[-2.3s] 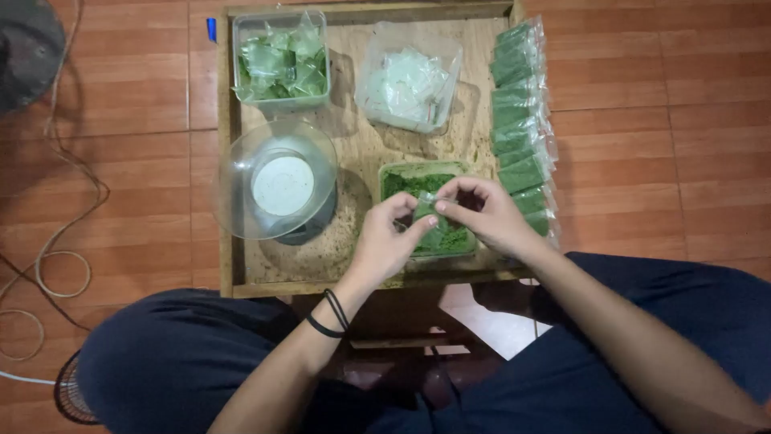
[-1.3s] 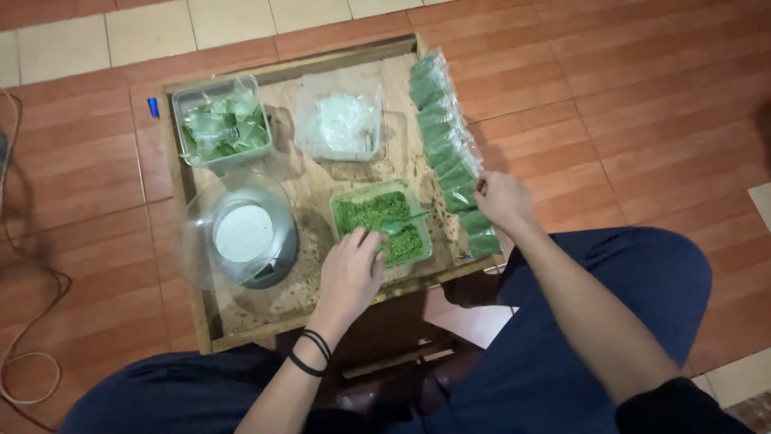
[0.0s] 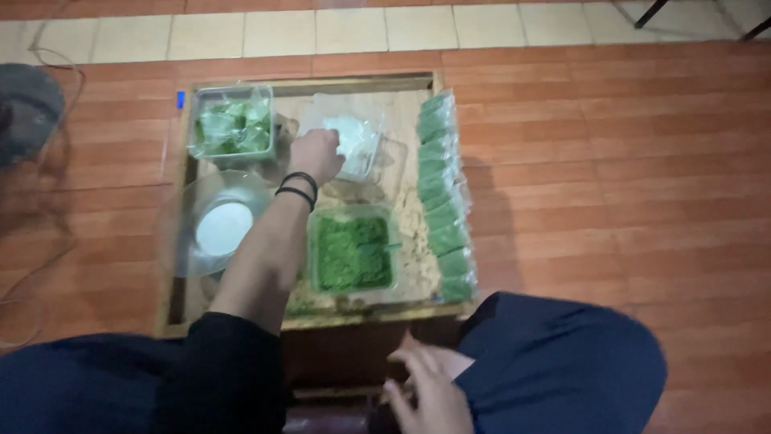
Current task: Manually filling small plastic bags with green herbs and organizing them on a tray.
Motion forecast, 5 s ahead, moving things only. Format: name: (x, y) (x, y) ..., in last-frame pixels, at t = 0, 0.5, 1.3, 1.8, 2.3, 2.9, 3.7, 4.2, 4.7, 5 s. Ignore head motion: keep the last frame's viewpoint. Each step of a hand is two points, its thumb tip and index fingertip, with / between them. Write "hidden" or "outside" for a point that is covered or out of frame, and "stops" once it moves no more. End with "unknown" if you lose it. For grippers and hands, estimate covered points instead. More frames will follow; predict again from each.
small clear zip bag: hidden hidden (333, 270) (362, 258) (368, 246) (339, 268) (333, 268) stops
small clear zip bag: hidden hidden (323, 257) (338, 232) (318, 147) hidden hidden hidden hidden hidden
left hand: (337, 158)/(331, 147) (339, 161)/(338, 165) (313, 254)/(310, 255) (305, 225)/(311, 228) (310, 145)/(316, 145) (303, 267)/(309, 250) (314, 271)/(312, 252) (309, 259)/(302, 261) (309, 268)/(299, 267) (318, 276)/(303, 262)
right hand: (396, 391)/(394, 362) (384, 394)/(383, 367) (344, 271)/(341, 254) (360, 251)/(375, 224) (375, 248)/(373, 244) (338, 270)/(339, 257) (334, 291)/(337, 258) (338, 272)/(330, 260) (341, 255)/(329, 259) (346, 261)/(337, 258)

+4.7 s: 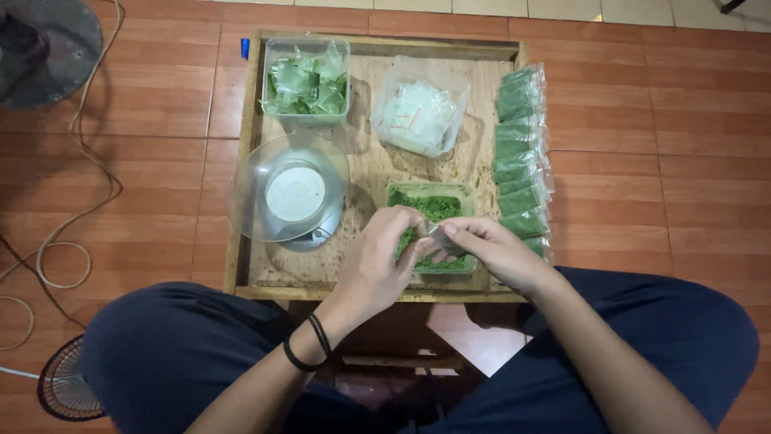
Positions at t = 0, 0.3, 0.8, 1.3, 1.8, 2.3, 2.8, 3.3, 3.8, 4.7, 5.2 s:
small clear zip bag: (442, 237) (439, 236) (446, 242) (439, 240) (437, 233) (419, 229) (433, 236) (430, 236) (429, 235) (410, 209) (409, 202)
green plastic spoon: hidden hidden hidden hidden hidden hidden hidden hidden hidden (460, 228) (464, 200)
left hand: (432, 239)/(423, 238) (439, 249)/(425, 233) (438, 249)/(428, 249) (441, 250)/(432, 236) (434, 247)/(425, 216) (423, 239)/(416, 216) (417, 234)/(423, 224) (442, 258)/(416, 205) (414, 216)/(402, 218) (432, 214)/(421, 199) (416, 202)/(417, 196)
right hand: (447, 227)/(425, 229) (446, 233)/(430, 229) (450, 230)/(424, 228) (439, 242)/(424, 231) (441, 234)/(432, 213) (445, 229)/(449, 202) (442, 233)/(440, 231) (454, 228)/(451, 227) (452, 233)/(447, 230) (478, 233)/(479, 225) (480, 199)/(483, 193)

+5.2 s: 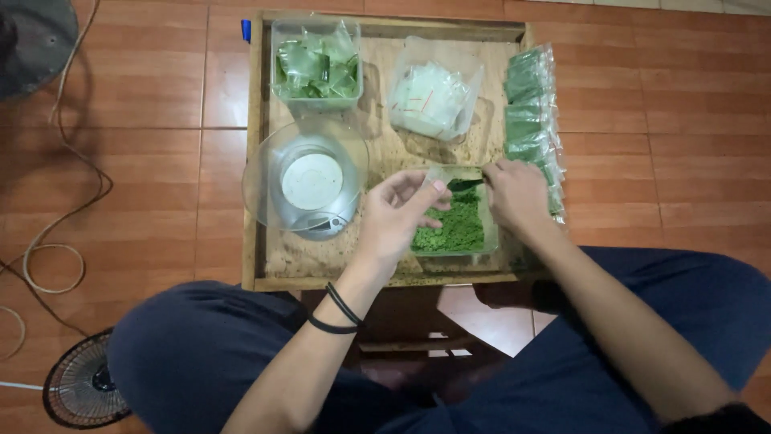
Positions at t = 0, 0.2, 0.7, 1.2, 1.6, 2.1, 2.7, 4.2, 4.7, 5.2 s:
green plastic spoon: (470, 183) (457, 192) (466, 200) (460, 195) (471, 197) (457, 198) (463, 191) (454, 239) (456, 223) (469, 208)
left hand: (441, 184)/(437, 179) (436, 181)/(435, 174) (432, 182)/(445, 189) (432, 179)/(440, 184) (435, 181)/(443, 187) stops
right hand: (486, 182)/(488, 175) (462, 199)/(461, 192) (480, 192)/(478, 184) (467, 206)/(471, 204) (480, 194)/(483, 189) (463, 206)/(468, 201) (475, 193)/(476, 189) (461, 266)/(454, 241) (462, 227)/(455, 220) (475, 211)/(471, 204)

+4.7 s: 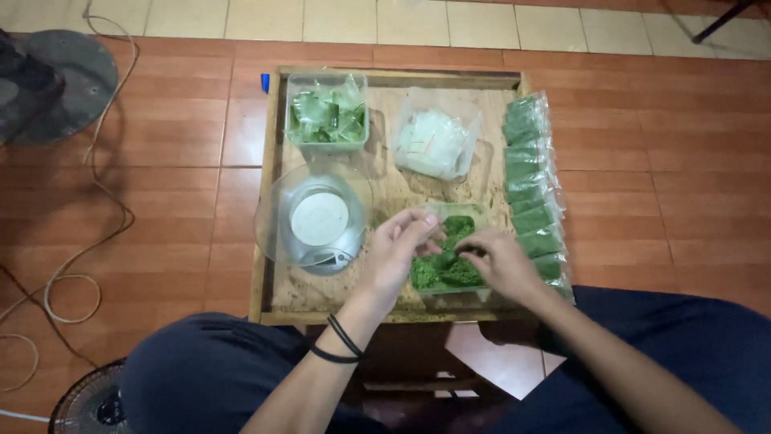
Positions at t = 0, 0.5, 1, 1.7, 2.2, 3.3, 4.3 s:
small clear zip bag: (431, 221) (434, 225) (432, 230) (429, 227) (430, 225) (436, 261) (433, 249)
green plastic spoon: (459, 253) (471, 239) (463, 231) (467, 225) (457, 228) (456, 234) (485, 221)
left hand: (436, 216)/(441, 221) (439, 227)/(442, 225) (451, 235)/(444, 227) (451, 232)/(430, 219) (452, 230)/(432, 213) (452, 264)/(434, 258) (445, 260)/(431, 232)
right hand: (464, 258)/(457, 251) (477, 242)/(473, 235) (481, 228)/(481, 232) (482, 227)/(480, 227) (462, 227)/(468, 230) (463, 232)/(468, 242) (498, 225)/(498, 228)

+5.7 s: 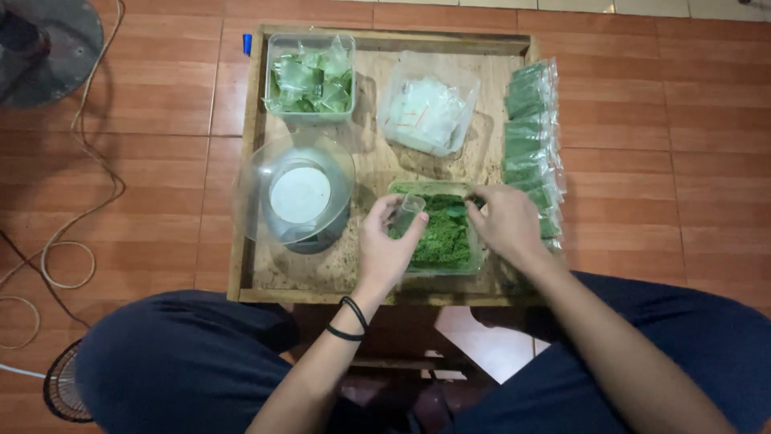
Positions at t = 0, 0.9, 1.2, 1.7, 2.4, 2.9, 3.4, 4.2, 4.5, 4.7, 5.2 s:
small clear zip bag: (406, 215) (407, 215) (401, 217) (407, 221) (417, 230) (419, 232) (422, 232) (423, 232) (427, 230) (426, 229) (411, 220)
green plastic spoon: (463, 207) (442, 211) (448, 214) (457, 219) (449, 221) (457, 209) (455, 210) (454, 212) (457, 211) (449, 218) (459, 207)
left hand: (427, 218)/(411, 199) (424, 216)/(410, 201) (418, 220)/(402, 206) (428, 228)/(408, 208) (434, 238)/(417, 221) (436, 240)/(421, 224) (439, 241)/(422, 224) (440, 239)/(426, 223) (446, 238)/(429, 222) (444, 237)/(427, 221) (430, 226)/(414, 210)
right hand: (470, 206)/(472, 202) (451, 209)/(453, 210) (431, 224)/(430, 228) (469, 216)/(468, 222) (463, 215)/(465, 221) (468, 210)/(473, 211) (465, 207)/(468, 207) (465, 212)/(472, 214) (470, 216)/(468, 215) (455, 225)/(456, 222) (465, 213)/(473, 211)

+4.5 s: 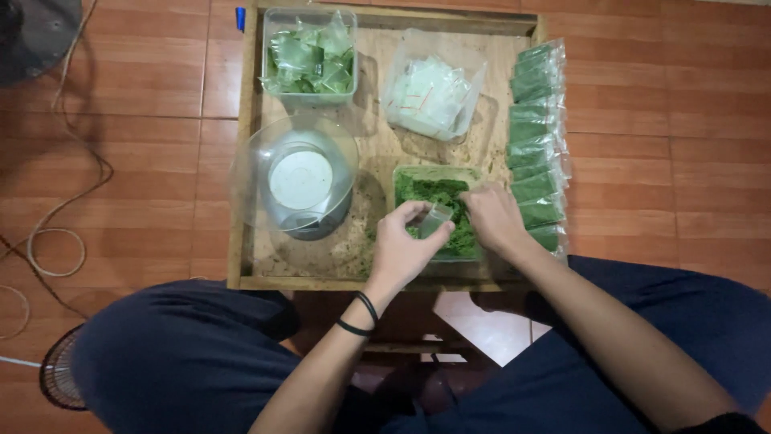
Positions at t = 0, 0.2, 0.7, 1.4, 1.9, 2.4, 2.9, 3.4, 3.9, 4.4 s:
small clear zip bag: (432, 221) (430, 219) (416, 209) (416, 209) (425, 217) (432, 214) (417, 210) (416, 211) (410, 208) (421, 216)
green plastic spoon: (458, 203) (451, 208) (460, 198) (443, 211) (481, 189) (450, 208) (467, 199) (454, 204) (444, 211) (467, 187)
left hand: (451, 229)/(433, 212) (449, 227)/(431, 211) (436, 216)/(418, 200) (436, 217)/(418, 196) (439, 228)/(422, 201) (449, 231)/(428, 197) (436, 219)/(416, 192) (437, 219)/(416, 194) (432, 215)/(414, 191) (435, 228)/(419, 200)
right hand: (471, 207)/(469, 206) (457, 216)/(458, 213) (467, 204)/(474, 202) (451, 214)/(450, 210) (490, 186)/(485, 184) (457, 210)/(454, 199) (480, 197)/(480, 195) (468, 201)/(464, 199) (454, 212)/(452, 210) (484, 186)/(477, 185)

